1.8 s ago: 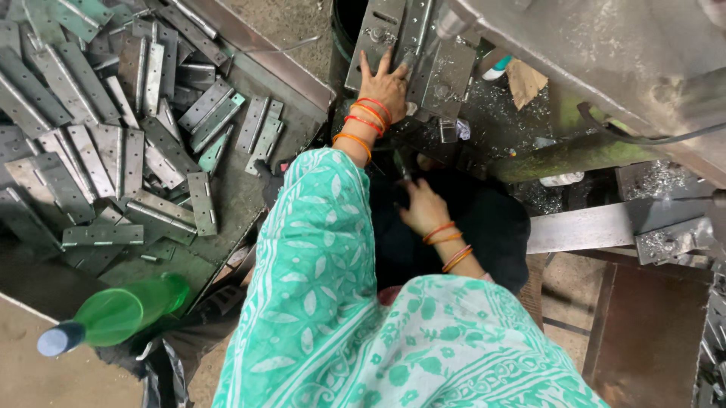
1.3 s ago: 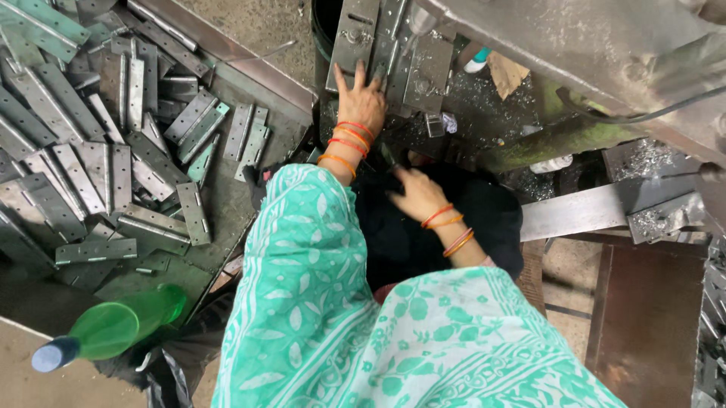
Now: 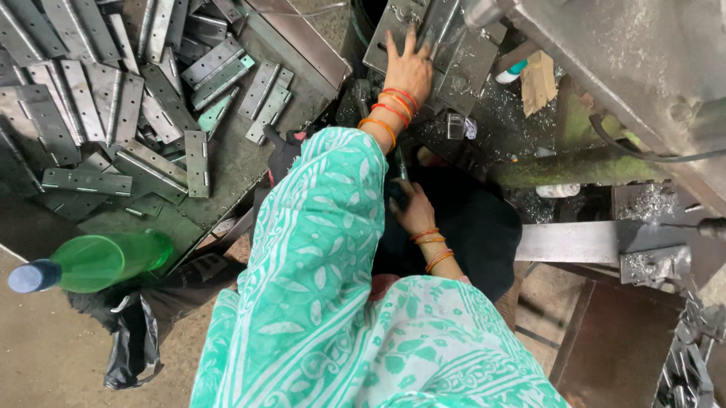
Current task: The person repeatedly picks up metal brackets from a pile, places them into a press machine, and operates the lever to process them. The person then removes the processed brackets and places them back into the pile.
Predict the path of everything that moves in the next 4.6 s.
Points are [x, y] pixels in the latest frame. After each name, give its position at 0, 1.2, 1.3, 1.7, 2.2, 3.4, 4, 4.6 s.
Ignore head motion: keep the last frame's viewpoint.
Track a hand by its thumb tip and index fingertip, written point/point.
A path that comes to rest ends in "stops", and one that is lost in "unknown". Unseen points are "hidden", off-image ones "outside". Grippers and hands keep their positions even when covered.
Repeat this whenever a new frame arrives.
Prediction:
press lever with black knob: [398, 190] [405, 183] [407, 186] [410, 173] [400, 191] [421, 181] [426, 185] [410, 169]
steel hinge: [444, 32] [442, 26] [444, 24] [441, 28] [448, 21] [435, 78] [451, 79] [429, 56]
left hand: [431, 67]/[431, 51] [431, 49]/[434, 26] [432, 50]/[434, 27] [430, 53]/[432, 33] [434, 53]/[431, 38] [423, 94]/[425, 79] [425, 59]/[423, 38] [415, 101]/[413, 76]
right hand: [391, 203]/[394, 181] [400, 190]/[408, 169] [395, 193]/[401, 174] [406, 187]/[411, 164] [389, 201]/[394, 177] [416, 160]/[426, 140] [466, 109]/[478, 99] [407, 176]/[413, 152]

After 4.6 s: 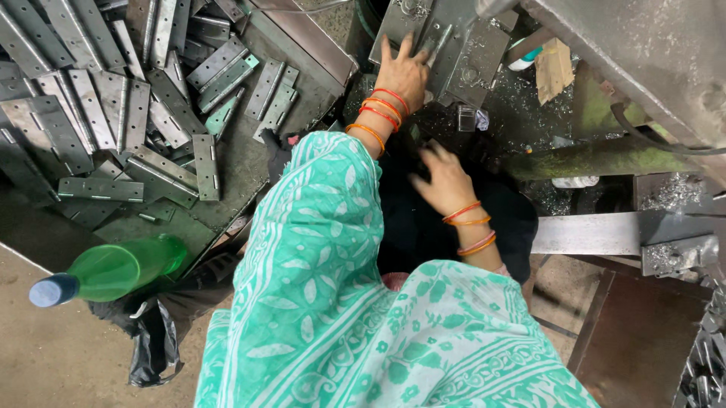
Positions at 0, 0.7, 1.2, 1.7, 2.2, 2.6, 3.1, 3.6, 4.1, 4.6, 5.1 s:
press lever with black knob: [421, 167] [423, 167] [411, 189] [409, 192] [425, 168] [412, 191] [422, 174] stops
steel hinge: [438, 48] [442, 36] [445, 29] [451, 26] [448, 25] [447, 26] [457, 3] stops
steel hinge with greenish sheen: [277, 113] [277, 113] [277, 113] [277, 113] [277, 113] [277, 113] [277, 113] [277, 113] [271, 103] [411, 57] [437, 58]
left hand: [424, 96]/[421, 70] [431, 75]/[423, 67] [431, 69]/[426, 61] [440, 54]/[440, 40] [440, 62]/[430, 49] [443, 58]/[435, 47] [309, 72]/[302, 62] [271, 130]/[258, 107] [280, 131]/[262, 109] [409, 106]/[406, 70] [414, 109]/[435, 90]
right hand: [418, 175]/[423, 150] [415, 181]/[424, 159] [404, 195]/[409, 173] [399, 199]/[405, 177] [418, 178]/[427, 160] [398, 200]/[403, 179] [412, 183]/[415, 165] [408, 184]/[411, 166] [411, 185]/[414, 166] [416, 184]/[420, 162] [415, 186]/[422, 163]

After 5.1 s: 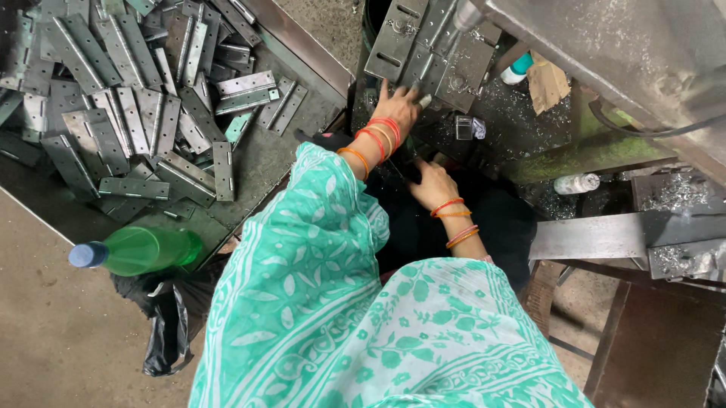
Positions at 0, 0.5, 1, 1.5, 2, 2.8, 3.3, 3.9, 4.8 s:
press lever with black knob: [413, 171] [412, 180] [405, 189] [404, 191] [417, 165] [417, 168] [407, 192] [416, 168] [412, 162]
steel hinge with greenish sheen: [427, 68] [434, 54] [429, 58] [433, 48] [435, 46] [439, 33] [440, 38] [437, 29] [440, 26]
left hand: [408, 114]/[426, 97] [405, 104]/[431, 81] [417, 94]/[416, 75] [428, 75]/[423, 60] [425, 68]/[425, 59] [429, 62]/[429, 45] [431, 57]/[428, 42] [423, 81]/[422, 65] [435, 54]/[428, 43]
right hand: [408, 183]/[415, 162] [403, 191]/[406, 173] [398, 197]/[403, 175] [396, 198]/[399, 176] [411, 177]/[420, 158] [412, 179]/[420, 162] [395, 196]/[399, 174] [409, 177]/[418, 157] [409, 176]/[418, 154]

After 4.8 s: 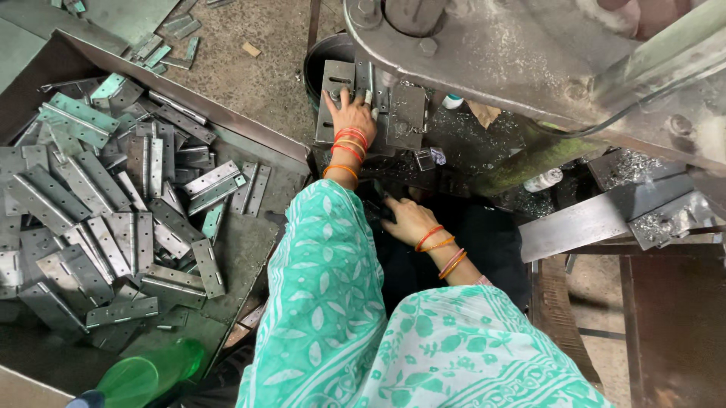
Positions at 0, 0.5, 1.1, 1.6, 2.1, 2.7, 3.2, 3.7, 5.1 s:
press lever with black knob: [383, 211] [386, 211] [389, 211] [398, 212] [405, 222] [405, 222] [386, 236] [389, 212] [391, 219]
steel hinge with greenish sheen: [371, 86] [368, 124] [368, 121] [374, 140] [396, 138] [366, 127] [370, 117] [368, 104] [371, 100]
left hand: [374, 110]/[365, 102] [357, 137]/[355, 128] [363, 149]/[360, 141] [359, 155]/[361, 140] [370, 133]/[372, 124] [364, 164]/[359, 136] [365, 156]/[365, 124] [372, 137]/[364, 119] [370, 132]/[365, 117]
right hand: [384, 225]/[386, 201] [383, 222]/[387, 202] [384, 222]/[388, 201] [384, 211]/[392, 195] [421, 151]/[428, 144] [378, 167]/[373, 158] [382, 245]/[381, 224] [387, 225]/[389, 205] [387, 231]/[389, 210]

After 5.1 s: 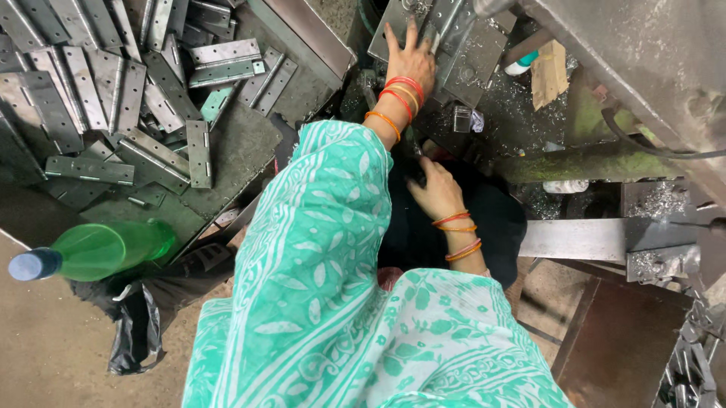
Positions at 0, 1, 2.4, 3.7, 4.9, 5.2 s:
press lever with black knob: [416, 171] [414, 171] [421, 170] [417, 166] [401, 190] [410, 177]
steel hinge with greenish sheen: [447, 26] [456, 6] [456, 6] [456, 6] hidden hidden
grey steel hinge: [268, 80] [268, 80] [243, 94] [427, 54] [442, 34] [444, 27]
left hand: [431, 65]/[430, 45] [301, 64]/[295, 46] [259, 105]/[239, 73] [412, 90]/[425, 58] [430, 66]/[427, 47] [427, 64]/[427, 52]
right hand: [408, 183]/[417, 161] [407, 175]/[410, 158] [413, 177]/[418, 159] [408, 176]/[417, 155] [391, 196]/[396, 174] [404, 186]/[412, 163]

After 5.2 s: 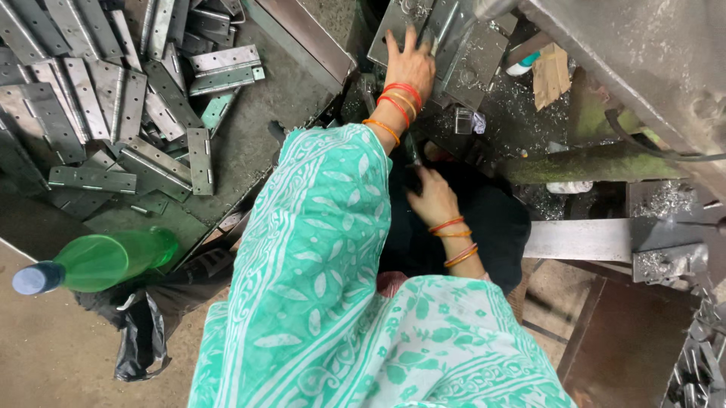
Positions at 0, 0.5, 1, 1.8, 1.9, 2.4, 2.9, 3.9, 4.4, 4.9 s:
press lever with black knob: [412, 181] [403, 193] [417, 173] [416, 175] [417, 176] [419, 177] [431, 194] [401, 193] [418, 172] [413, 181]
grey steel hinge: [444, 29] [449, 30] [449, 24] [446, 31] [440, 42] [437, 62] [470, 85] [439, 48] [441, 36] [443, 50]
left hand: [427, 67]/[427, 55] [435, 58]/[437, 36] [438, 52]/[436, 38] [434, 69]/[431, 54] [425, 86]/[421, 73] [423, 92]/[423, 75] [448, 67]/[443, 52] [415, 88]/[422, 65] [432, 74]/[427, 52] [427, 77]/[426, 69]
right hand: [406, 191]/[413, 167] [392, 200]/[397, 180] [409, 186]/[418, 165] [410, 186]/[419, 162] [410, 185]/[419, 163] [408, 184]/[419, 161] [467, 116]/[486, 106] [395, 198]/[400, 174] [410, 182]/[420, 163] [406, 188]/[413, 168]

